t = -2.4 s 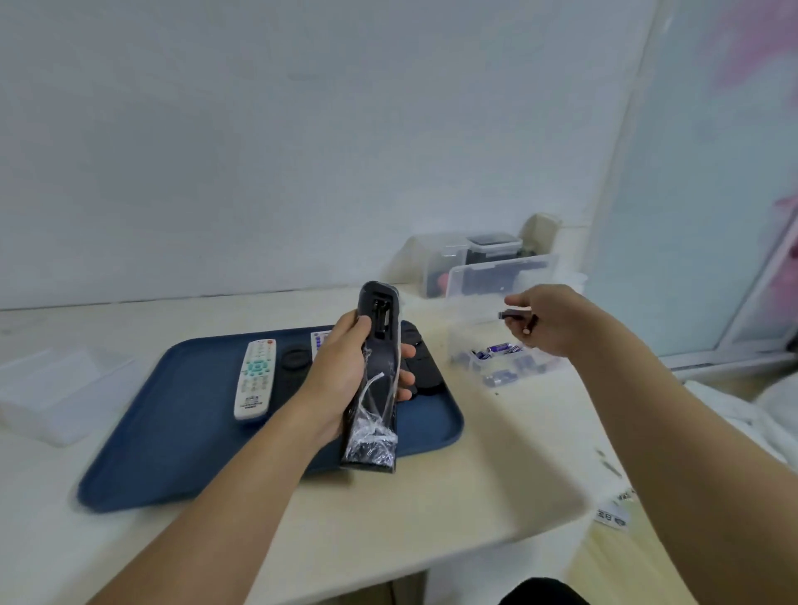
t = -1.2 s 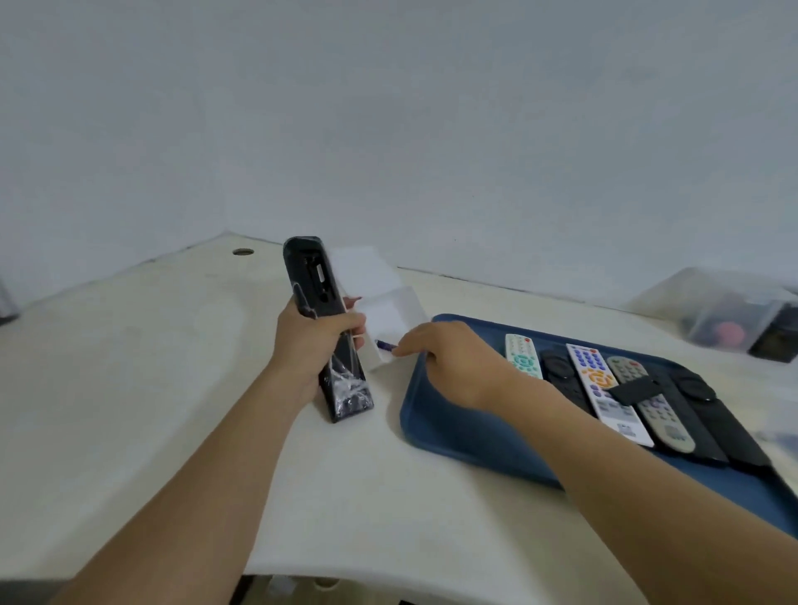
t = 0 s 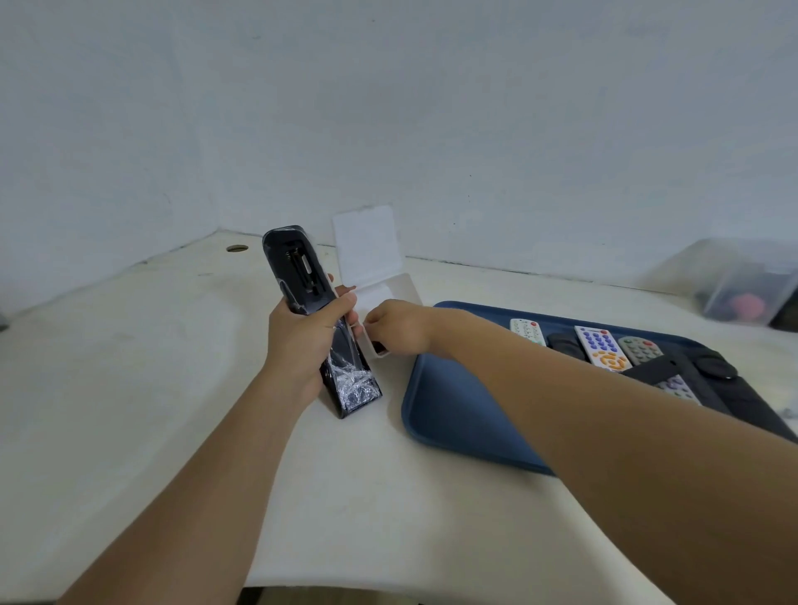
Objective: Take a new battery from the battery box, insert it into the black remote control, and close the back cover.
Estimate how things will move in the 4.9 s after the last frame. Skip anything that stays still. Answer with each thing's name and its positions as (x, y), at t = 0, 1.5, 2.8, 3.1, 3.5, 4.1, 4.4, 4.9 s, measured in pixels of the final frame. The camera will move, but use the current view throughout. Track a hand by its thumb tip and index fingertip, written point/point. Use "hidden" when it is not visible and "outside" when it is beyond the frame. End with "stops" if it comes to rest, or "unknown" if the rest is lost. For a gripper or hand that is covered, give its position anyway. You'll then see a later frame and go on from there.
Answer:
black remote control in plastic wrap: (323, 322) (583, 339) (609, 372) (605, 374) (609, 367) (603, 361) stops
blue AAA battery: hidden (643, 305) (632, 309) (629, 311) (626, 298) (614, 288) (624, 292) (630, 298)
blue AAA battery: hidden hidden hidden hidden hidden (668, 288) (688, 302) (694, 305)
left hand: (354, 298)/(338, 283) (579, 285)/(637, 321) (657, 324)/(640, 321) (632, 316)/(628, 318) (636, 306)/(633, 311) (625, 297)/(625, 313) (637, 301)/(634, 316) (630, 302)/(630, 324)
right hand: (373, 325)/(383, 343) (657, 272)/(661, 295) (627, 295)/(635, 324) (626, 297)/(642, 322) (645, 276)/(653, 311) (659, 300)/(650, 260) (636, 295)/(632, 277) (621, 308)/(631, 289)

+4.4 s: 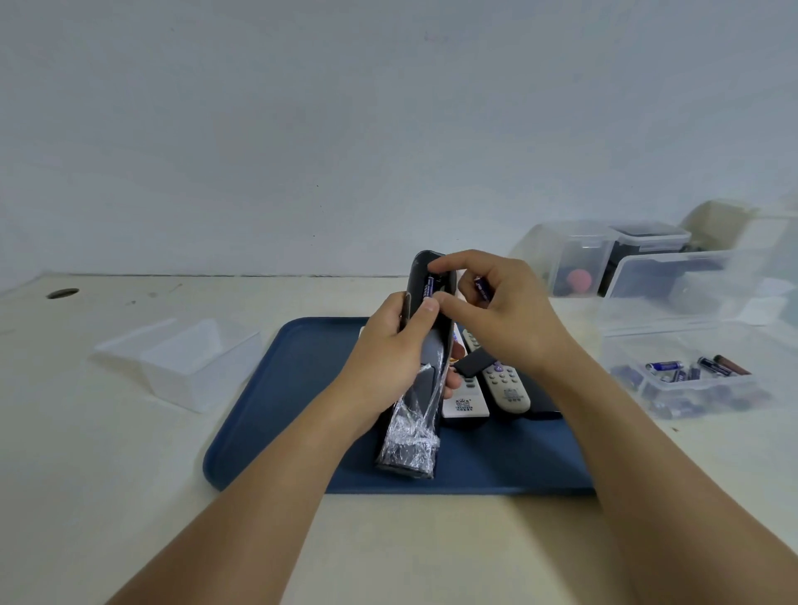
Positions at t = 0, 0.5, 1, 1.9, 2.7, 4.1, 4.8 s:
black remote control in plastic wrap: (421, 364) (417, 366) (419, 365) (421, 367) (422, 361) (414, 350) (417, 356)
blue AAA battery: (483, 288) (484, 291) (481, 298) (481, 300) hidden (461, 270) (481, 275)
left hand: (435, 294)/(442, 309) (431, 296)/(437, 317) (427, 291)/(441, 312) (426, 295)/(441, 316) (434, 296)/(445, 313) (398, 272)/(444, 311) (409, 284)/(444, 317)
right hand: (438, 288)/(433, 270) (423, 304)/(431, 283) (421, 308)/(434, 294) (425, 317)/(437, 291) (462, 282)/(462, 291) (464, 260)/(470, 251) (449, 276)/(444, 260)

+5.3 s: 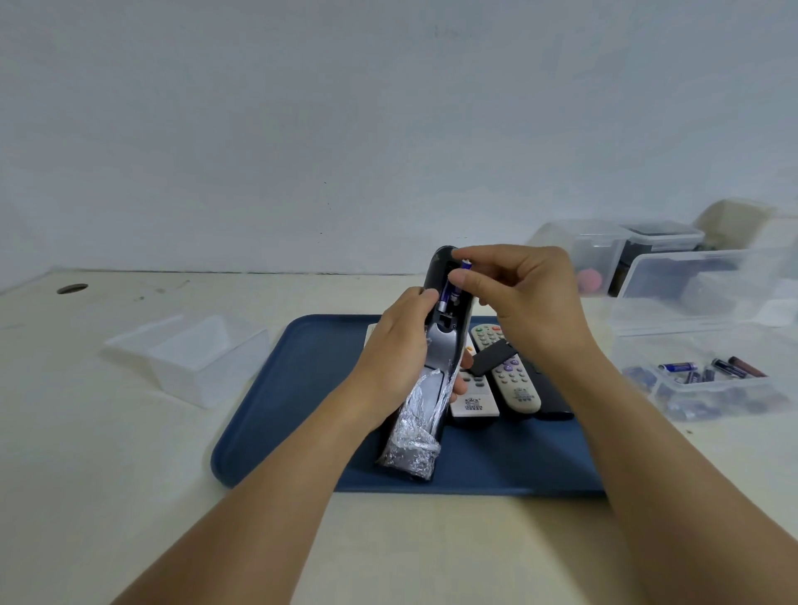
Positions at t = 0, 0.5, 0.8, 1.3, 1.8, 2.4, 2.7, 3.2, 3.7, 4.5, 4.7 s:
black remote control in plastic wrap: (433, 363) (430, 367) (417, 360) (407, 352) (411, 359) (440, 349) (441, 350) (440, 346) (438, 345) (452, 364) (452, 363)
blue AAA battery: (445, 294) (430, 288) (420, 284) (406, 278) (413, 288) hidden hidden hidden hidden hidden hidden
blue AAA battery: (459, 282) (436, 279) (422, 277) (416, 278) (423, 288) hidden hidden hidden hidden hidden hidden
black battery cover: (491, 357) (491, 357) (491, 357) (490, 358) (489, 332) (441, 289) (442, 286) (439, 281) (440, 275) (465, 284) (467, 279)
left hand: (430, 289)/(452, 316) (435, 297)/(448, 313) (417, 296)/(431, 310) (414, 289)/(423, 302) (399, 276)/(442, 315) (477, 316)/(443, 281) (466, 306)/(443, 289) (465, 303)/(441, 277) (469, 304)/(440, 269) (471, 311)/(467, 284) (471, 298)/(470, 279)
right hand: (455, 275)/(455, 254) (441, 281)/(443, 272) (424, 280)/(421, 289) (505, 371)/(475, 343) (500, 336)/(496, 331) (452, 284)/(449, 306) (448, 283)/(452, 298) (453, 276)/(451, 291) (450, 276)/(438, 289) (460, 273)/(483, 296) (466, 262)/(469, 242)

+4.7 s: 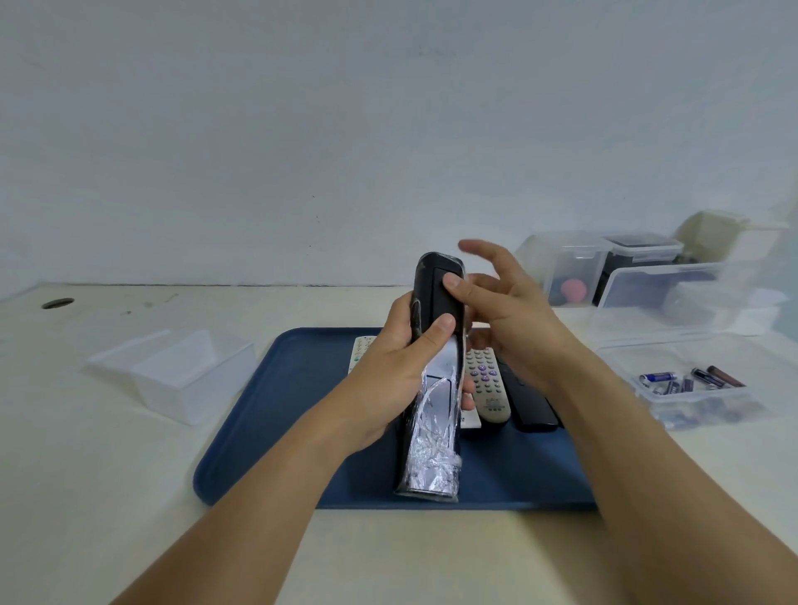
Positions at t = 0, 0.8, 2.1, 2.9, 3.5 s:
black remote control in plastic wrap: (435, 377) (426, 381) (302, 393) (293, 402) (293, 402)
small translucent white lidded box: (191, 377) (191, 377) (191, 377) (164, 369) (192, 393)
left hand: (451, 314)/(451, 295) (444, 324)/(452, 319) (281, 347)/(274, 344) (92, 375)/(111, 366) (153, 361)/(175, 330)
right hand: (447, 278)/(451, 258) (443, 284)/(438, 278) (287, 414)/(303, 401) (150, 336)/(177, 337) (149, 398)/(160, 348)

